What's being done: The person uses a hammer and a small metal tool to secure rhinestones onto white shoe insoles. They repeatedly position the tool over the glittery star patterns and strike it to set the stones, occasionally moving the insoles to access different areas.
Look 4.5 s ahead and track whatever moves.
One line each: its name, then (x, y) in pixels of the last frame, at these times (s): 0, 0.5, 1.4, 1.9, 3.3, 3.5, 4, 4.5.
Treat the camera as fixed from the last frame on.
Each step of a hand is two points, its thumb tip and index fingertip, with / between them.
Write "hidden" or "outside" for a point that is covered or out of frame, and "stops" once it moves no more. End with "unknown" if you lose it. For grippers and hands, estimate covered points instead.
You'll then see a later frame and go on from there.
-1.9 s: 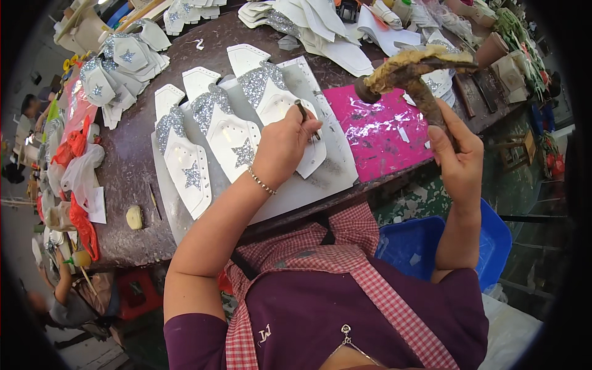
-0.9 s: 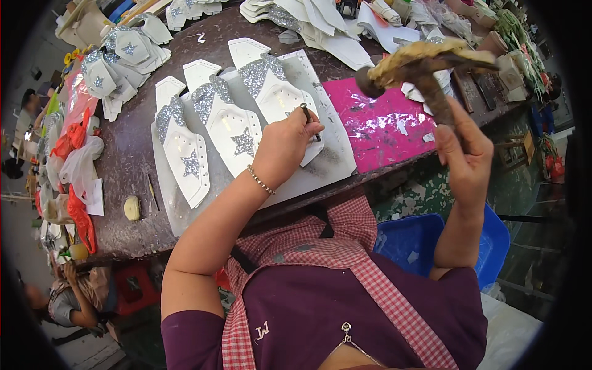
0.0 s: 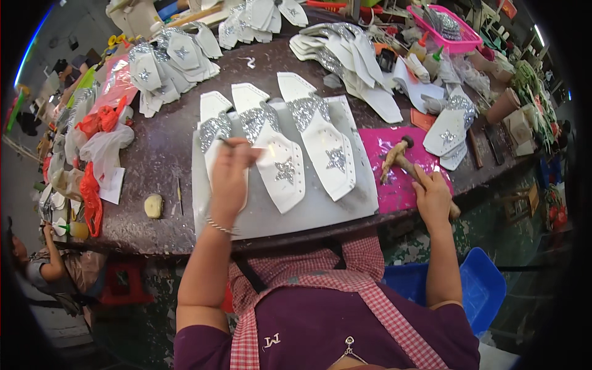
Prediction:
wooden-handled claw hammer: (410, 168) (400, 165) (364, 151) stops
small metal hole punch: (229, 144) (200, 153) (271, 177) (294, 183) (234, 144) (242, 138) hidden hidden
white shoe upper with large glitter star: (217, 134) (226, 156) (337, 111) (448, 108) hidden hidden hidden hidden
white shoe upper with large glitter star: (270, 146) (270, 146) (333, 113) (447, 109) hidden hidden hidden hidden
white shoe upper with large glitter star: (318, 132) (328, 122) (345, 118) (449, 108) hidden hidden hidden hidden
white shoe upper with glitter band: hidden hidden hidden hidden (256, 123) (256, 128) (229, 149) (218, 159)
white shoe upper with glitter band: hidden hidden hidden hidden (268, 122) (267, 126) (256, 153) (261, 155)
white shoe upper with glitter band: hidden hidden hidden hidden (266, 121) (268, 128) (285, 153) (285, 153)
white shoe upper with grey backing: hidden hidden hidden hidden (275, 114) (275, 120) (308, 93) (307, 106)
left hand: (240, 146)/(248, 147) (216, 152)/(207, 156) (288, 175)/(294, 164) (304, 181)/(303, 176) (244, 137)/(239, 135) (252, 131)/(254, 131) (212, 132)/(217, 136) (194, 132)/(208, 139)
right hand: (418, 184)/(422, 169) (316, 92)/(321, 100) (343, 133)/(355, 103) (448, 99)/(458, 85) (275, 137)/(297, 115) (265, 132)/(285, 94) (294, 93)/(312, 59) (253, 131)/(272, 99)

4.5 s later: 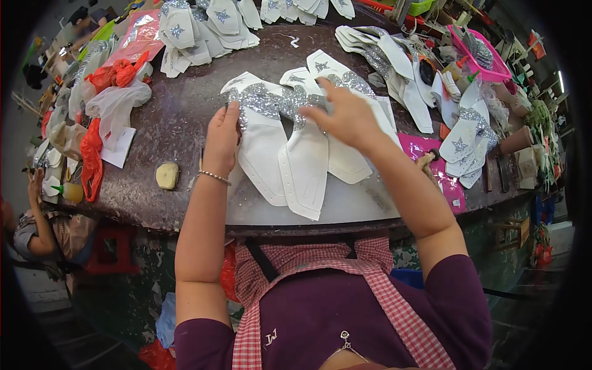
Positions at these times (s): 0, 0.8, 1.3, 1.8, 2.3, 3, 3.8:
wooden-handled claw hammer: (427, 166) (427, 166) (427, 166) (427, 166) (427, 166) (428, 178) (232, 159)
small metal hole punch: hidden hidden (298, 112) (251, 138) (198, 172) (209, 157) (225, 152)
white shoe upper with glitter band: (305, 139) (317, 130) (325, 133) (311, 134) stops
white shoe upper with glitter band: (338, 148) (338, 148) (339, 128) (360, 116) stops
white shoe upper with grey backing: (361, 100) (387, 57) (327, 55) stops
left hand: (233, 100)/(246, 111) (306, 109)/(304, 116) (312, 115)/(309, 109) (292, 125)/(281, 115) (200, 165)/(200, 160) (214, 153)/(215, 152) (232, 155)/(232, 155)
right hand: (303, 113)/(323, 83) (372, 53)/(390, 33) (324, 104)/(334, 82) (352, 101)/(359, 80) (391, 77)/(397, 71) (445, 190)/(451, 180) (364, 150)/(358, 122)

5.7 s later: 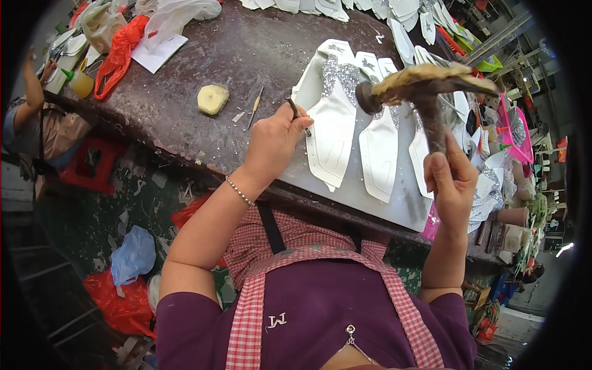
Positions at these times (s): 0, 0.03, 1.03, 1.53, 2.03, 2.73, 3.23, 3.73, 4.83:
wooden-handled claw hammer: (432, 120) (438, 115) (475, 123) (417, 140) (524, 183) (444, 151) (419, 154) (449, 161) (535, 188)
small metal hole punch: (299, 117) (298, 116) (312, 124) (302, 128) (316, 135) (306, 145) (294, 135) (204, 75) (375, 124)
left hand: (309, 120)/(300, 119) (309, 120)/(300, 118) (321, 137)/(309, 130) (315, 134)/(305, 133) (321, 147)/(314, 142) (315, 154)/(308, 149) (305, 135)/(305, 144) (218, 77)/(212, 80) (376, 134)/(369, 127)
right hand: (434, 156)/(438, 125) (438, 155)/(441, 122) (467, 162)/(459, 132) (423, 173)/(428, 145) (492, 199)/(505, 146) (447, 183)/(449, 153) (426, 185)/(430, 157) (448, 192)/(450, 167) (511, 193)/(512, 161)

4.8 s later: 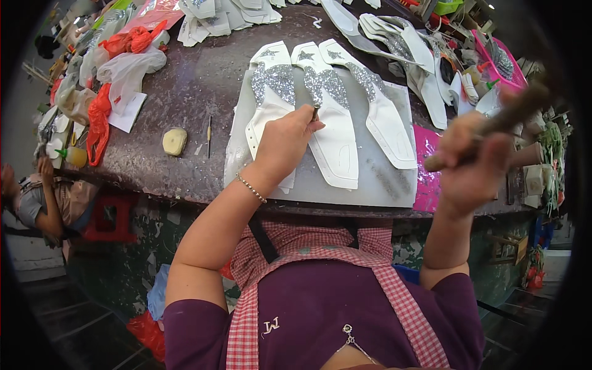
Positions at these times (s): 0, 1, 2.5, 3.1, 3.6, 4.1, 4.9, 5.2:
wooden-handled claw hammer: (509, 116) (380, 118) (460, 116) (428, 141) (458, 140) (421, 151) (436, 139) (409, 140)
small metal hole punch: (315, 114) (314, 123) (310, 140) (311, 146) (335, 152) (316, 157) (312, 137) (358, 104)
left hand: (319, 124)/(310, 119) (317, 134)/(309, 131) (319, 150)/(314, 145) (319, 149)/(313, 149) (336, 162)/(327, 157) (326, 160)/(319, 159) (325, 140)/(322, 146) (366, 109)/(361, 110)
right hand: (483, 135)/(470, 93) (401, 150)/(402, 121) (459, 158)/(452, 127) (433, 172)/(432, 147) (435, 181)/(438, 150) (429, 187)/(431, 161) (439, 174)/(440, 154) (420, 164)/(423, 146)

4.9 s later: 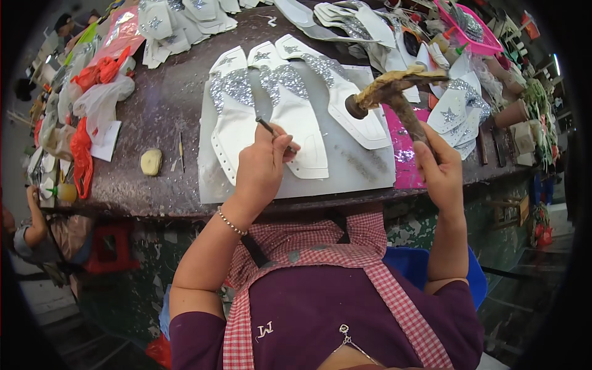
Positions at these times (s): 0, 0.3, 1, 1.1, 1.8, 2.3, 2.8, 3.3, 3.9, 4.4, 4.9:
wooden-handled claw hammer: (405, 113) (379, 119) (380, 122) (381, 121) (386, 82) (419, 103) (521, 107) (425, 110) (430, 107) (527, 125) (434, 120)
small metal hole punch: (275, 134) (318, 93) (321, 95) (323, 94) (335, 97) (326, 99) (342, 102) (330, 99) (335, 108) (353, 107) (344, 108)
left hand: (287, 134)/(287, 141) (327, 96)/(323, 99) (330, 101)/(322, 101) (331, 101)/(320, 102) (341, 106)/(331, 103) (336, 104)/(326, 103) (348, 114)/(337, 109) (339, 104)/(328, 106) (344, 114)/(337, 112) (354, 119)/(346, 116) (350, 114)/(344, 115)
right hand: (415, 149)/(413, 128) (394, 142)/(395, 123) (393, 144)/(393, 126) (395, 141)/(395, 124) (413, 113)/(412, 89) (428, 133)/(426, 115) (513, 126)/(503, 86) (435, 141)/(434, 121) (436, 138)/(434, 118) (529, 140)/(515, 98) (442, 150)/(441, 131)

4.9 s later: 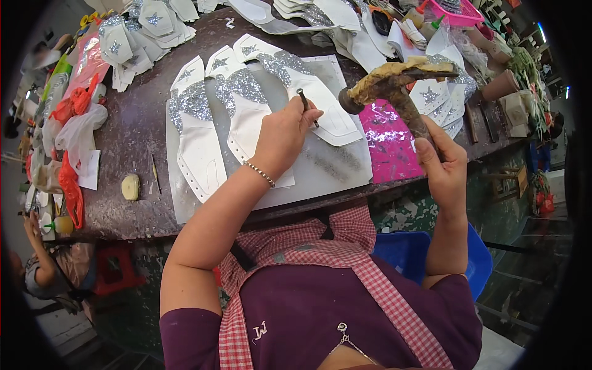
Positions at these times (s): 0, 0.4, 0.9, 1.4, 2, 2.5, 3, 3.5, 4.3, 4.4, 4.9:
wooden-handled claw hammer: (405, 106) (474, 82) (417, 98) (458, 90) (413, 117) (422, 120) (529, 146) (404, 113) (336, 120) (339, 118) (337, 127)
small metal hole punch: (306, 105) (302, 110) (305, 102) (318, 112) (317, 114) (321, 118) (341, 122) (315, 117) (174, 152) (156, 158) (109, 177)
thin metal awl: (155, 174) (155, 174) (155, 174) (155, 174) (155, 174) (155, 174) (155, 174) (155, 174) (159, 164) (150, 166) (114, 176)
left hand: (313, 111)/(307, 112) (308, 119)/(306, 117) (315, 112)/(310, 111) (328, 123)/(313, 123) (323, 121)/(314, 123) (331, 124)/(323, 127) (340, 133)/(332, 131) (321, 122)/(311, 123) (158, 165)/(152, 171) (131, 169)/(128, 168) (120, 172)/(120, 170)
right hand: (417, 140)/(416, 118) (472, 124)/(462, 92) (424, 134)/(423, 111) (460, 131)/(452, 102) (426, 150)/(425, 127) (430, 150)/(429, 128) (521, 170)/(515, 114) (414, 143)/(412, 120) (353, 147)/(349, 124) (356, 145)/(353, 122) (354, 155)/(348, 135)

